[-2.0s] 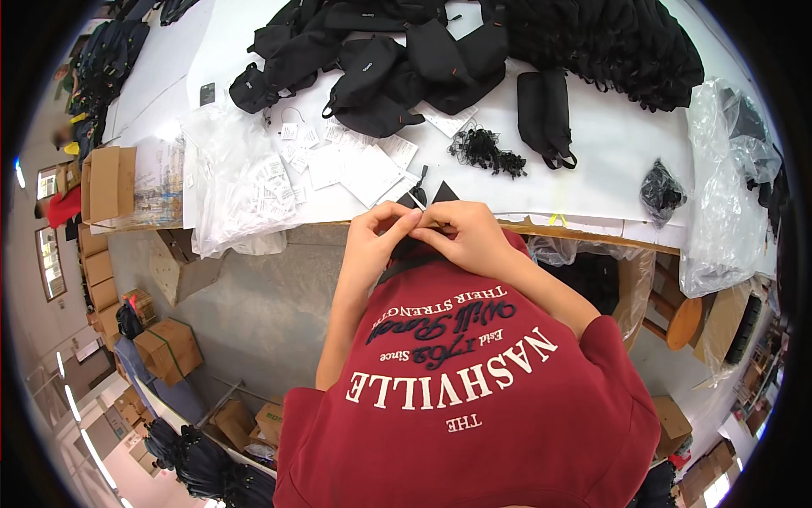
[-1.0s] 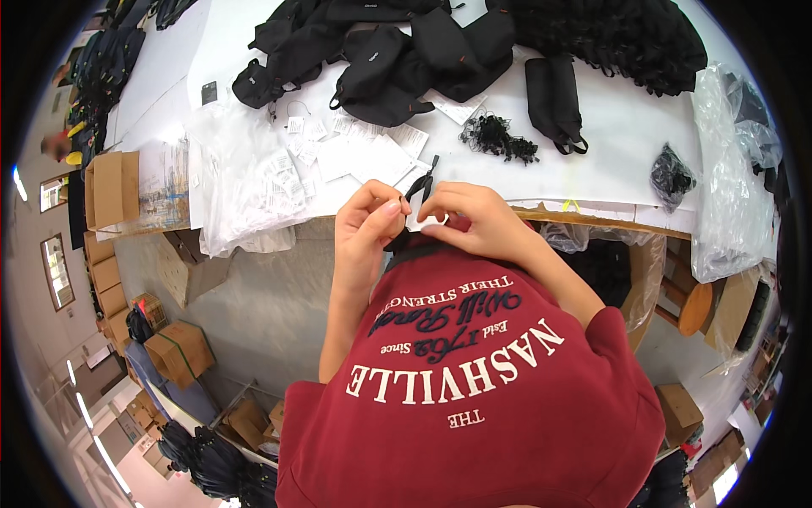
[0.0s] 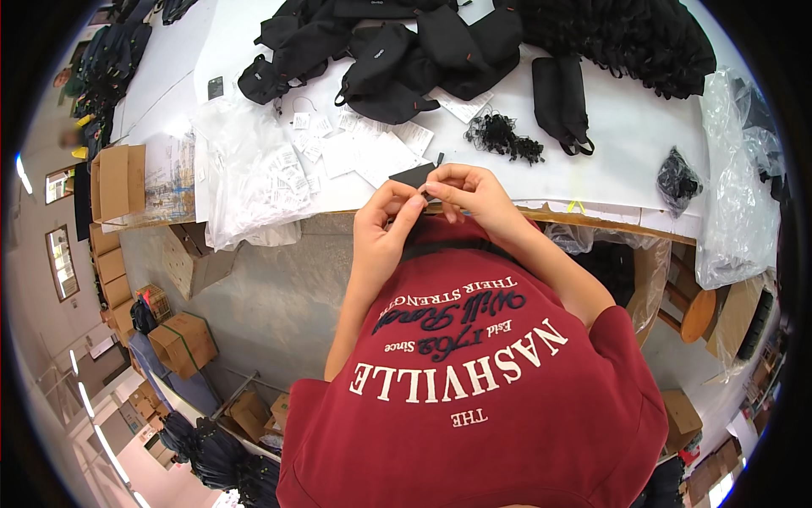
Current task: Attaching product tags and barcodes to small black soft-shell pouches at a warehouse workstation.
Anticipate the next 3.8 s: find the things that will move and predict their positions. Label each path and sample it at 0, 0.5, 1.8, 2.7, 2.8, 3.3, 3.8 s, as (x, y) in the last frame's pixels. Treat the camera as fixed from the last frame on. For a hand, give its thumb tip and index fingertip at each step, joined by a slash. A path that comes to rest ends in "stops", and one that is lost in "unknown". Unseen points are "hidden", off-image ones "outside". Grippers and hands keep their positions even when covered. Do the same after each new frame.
black zippered pouch: (414, 231) hidden (426, 214) (418, 223) (417, 224) (411, 217) (410, 219)
black and white hang tags: (414, 178) (431, 185) (449, 194) (448, 200) (447, 200) (434, 203) (434, 206)
left hand: (418, 198)/(419, 200) (431, 207)/(426, 203) (424, 197)/(427, 203) (423, 204)/(431, 189) (422, 203)/(430, 188) (407, 198)/(414, 187) (404, 196)/(413, 187)
right hand: (427, 189)/(423, 192) (440, 193)/(438, 194) (608, 212)/(619, 205) (625, 202)/(636, 201) (624, 201)/(635, 199) (622, 222)/(637, 228) (609, 210)/(633, 229)

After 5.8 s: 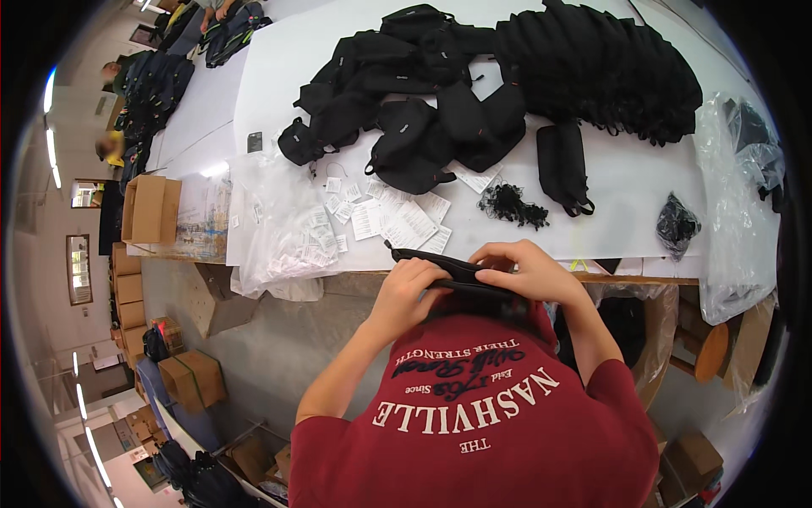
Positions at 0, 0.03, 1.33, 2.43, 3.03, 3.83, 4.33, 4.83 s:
black zippered pouch: (459, 279) (459, 280) (442, 263) (470, 266) (458, 240) (420, 216) (478, 244) (447, 216)
left hand: (442, 291)/(444, 279) (443, 291)/(444, 280) (410, 287)/(403, 277) (461, 272)/(462, 258) (351, 214)/(344, 209) (394, 221)/(411, 203) (459, 231)/(455, 211) (416, 202)/(424, 192)
right hand: (483, 277)/(476, 266) (483, 277)/(476, 267) (554, 176)/(543, 182) (487, 255)/(496, 250) (493, 263)/(501, 253) (478, 224)/(479, 227) (494, 180)/(492, 165) (480, 265)/(483, 255)

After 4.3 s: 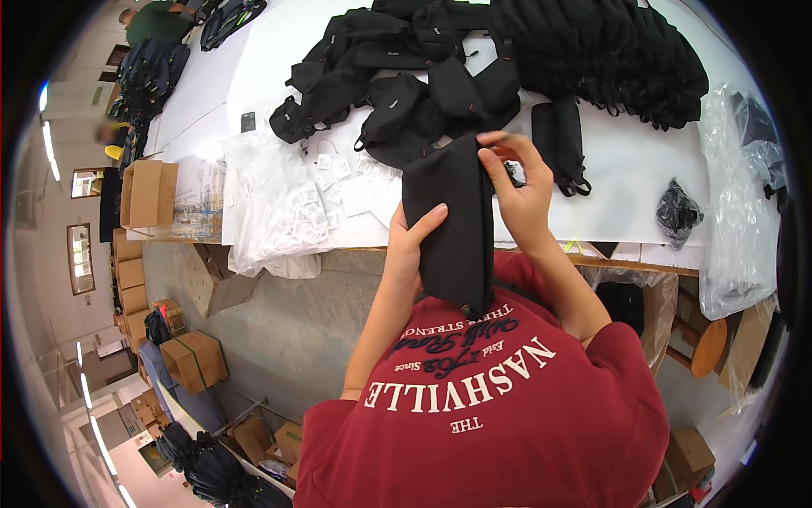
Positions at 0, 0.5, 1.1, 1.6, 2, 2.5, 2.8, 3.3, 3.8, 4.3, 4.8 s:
black zippered pouch: (453, 222) (418, 192) (457, 199) (470, 237) (587, 143) stops
black and white hang tags: hidden hidden hidden hidden (387, 209) (387, 209) (374, 208) (388, 226) (403, 210) (417, 214) (425, 220)
thin black tag string: hidden hidden hidden hidden hidden hidden (479, 178) (482, 157) (451, 209) (435, 208) (443, 213)
left hand: (444, 208)/(441, 187) (401, 178)/(411, 167) (400, 202)/(381, 177) (407, 226)/(419, 216) (357, 225)/(339, 214) (395, 215)/(371, 209) (386, 217)/(369, 214) (391, 215)/(401, 201) (430, 213)/(436, 195) (434, 214)/(431, 194) (437, 219)/(432, 211)
right hand: (480, 155)/(478, 140) (463, 244)/(466, 233) (487, 224)/(470, 180) (520, 208)/(514, 198) (592, 186)/(592, 166) (484, 190)/(485, 184) (477, 177)/(480, 176) (497, 156)/(488, 171) (469, 217)/(471, 220) (439, 222)/(435, 209) (450, 219)/(454, 216)

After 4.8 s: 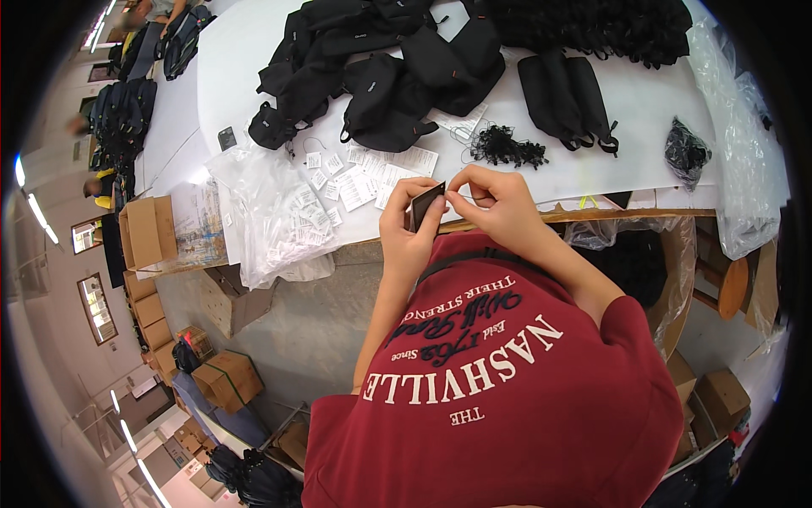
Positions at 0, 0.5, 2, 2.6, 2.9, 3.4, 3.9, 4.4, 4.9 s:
black zippered pouch: (370, 95) (370, 95) (370, 95) (370, 95) (370, 95) (370, 95) (370, 95) (355, 150) (292, 167)
black and white hang tags: (428, 206) (433, 209) (331, 198) (322, 224) (340, 229) (340, 190) (370, 198) (349, 197) (324, 197)
thin black tag string: (447, 193) (451, 190) (378, 189) (366, 210) (375, 204) (365, 180) (397, 184) (365, 183) (332, 182)
left hand: (441, 201)/(434, 193) (446, 206)/(439, 203) (369, 201)/(366, 188) (350, 215)/(357, 208) (366, 205)/(373, 203) (358, 175)/(361, 174) (366, 151)/(359, 146) (369, 190)/(378, 182) (309, 183)/(310, 181)
right hand: (454, 199)/(458, 194) (460, 191)/(463, 184) (383, 194)/(386, 184) (373, 212)/(373, 206) (380, 210)/(381, 203) (367, 189)/(373, 191) (394, 192)/(398, 195) (375, 199)/(379, 194) (363, 191)/(368, 188)

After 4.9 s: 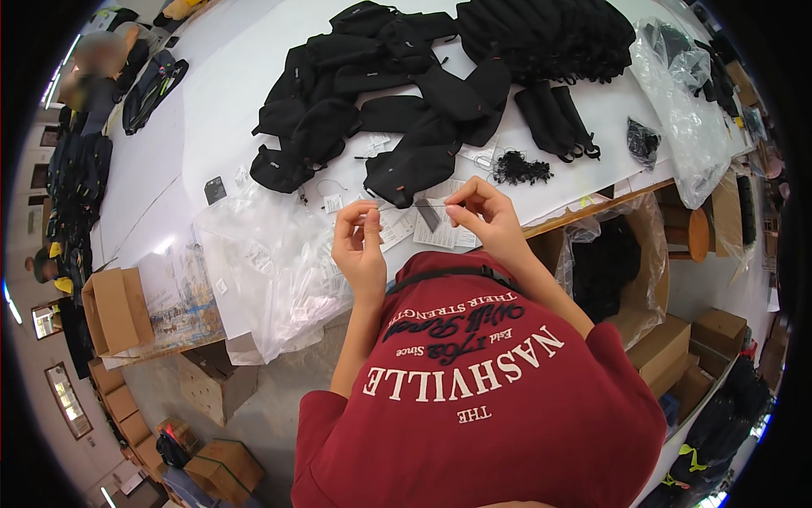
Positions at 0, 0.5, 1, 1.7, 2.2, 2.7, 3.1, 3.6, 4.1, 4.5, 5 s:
black zippered pouch: (406, 177) (406, 177) (406, 177) (412, 199) (423, 231) (457, 230) (452, 235) (447, 241) (423, 230) (421, 232) (425, 242)
black and white hang tags: (429, 215) (432, 220) (433, 226) (461, 193) hidden hidden hidden hidden hidden hidden hidden
thin black tag string: (409, 207) (432, 224) (433, 229) (430, 234) hidden hidden hidden hidden hidden hidden hidden
left hand: (378, 212)/(376, 210) (428, 230)/(414, 198) (433, 237)/(422, 202) (430, 240)/(422, 220) (472, 275)/(464, 270) (432, 244)/(434, 223) (434, 253)/(444, 240) (430, 259)/(437, 246) (416, 263)/(428, 249) (415, 268)/(427, 255) (418, 269)/(425, 262)
right hand: (449, 211)/(451, 208) (443, 221)/(437, 211) (440, 232)/(434, 218) (436, 239)/(436, 229) (437, 244)/(433, 224) (461, 215)/(459, 209) (454, 218)/(454, 213) (442, 228)/(444, 224) (438, 235)/(440, 227) (435, 239)/(438, 232) (453, 260)/(453, 253)

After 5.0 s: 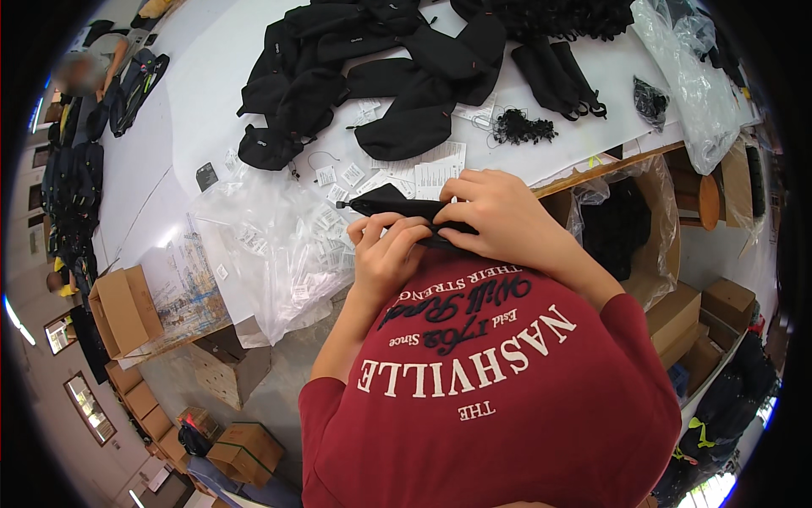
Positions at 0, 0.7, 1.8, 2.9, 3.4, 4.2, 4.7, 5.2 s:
black zippered pouch: (419, 211) (421, 216) (422, 228) (414, 182) (465, 206) (457, 192) (462, 192) (468, 190)
black and white hang tags: hidden hidden hidden (575, 186) (542, 79) (483, 148) hidden hidden
thin black tag string: hidden hidden hidden (508, 170) (542, 148) hidden hidden hidden
left hand: (416, 240)/(423, 232) (420, 246)/(427, 238) (425, 259)/(432, 246) (399, 198)/(393, 189) (454, 226)/(444, 221) (448, 203)/(441, 196) (457, 200)/(452, 191) (461, 190)/(458, 177)
right hand: (452, 229)/(452, 221) (450, 232)/(456, 227) (459, 255)/(461, 250) (576, 182)/(545, 141) (549, 91)/(535, 91) (492, 152)/(499, 144) (481, 187)/(480, 177) (480, 192)/(465, 170)

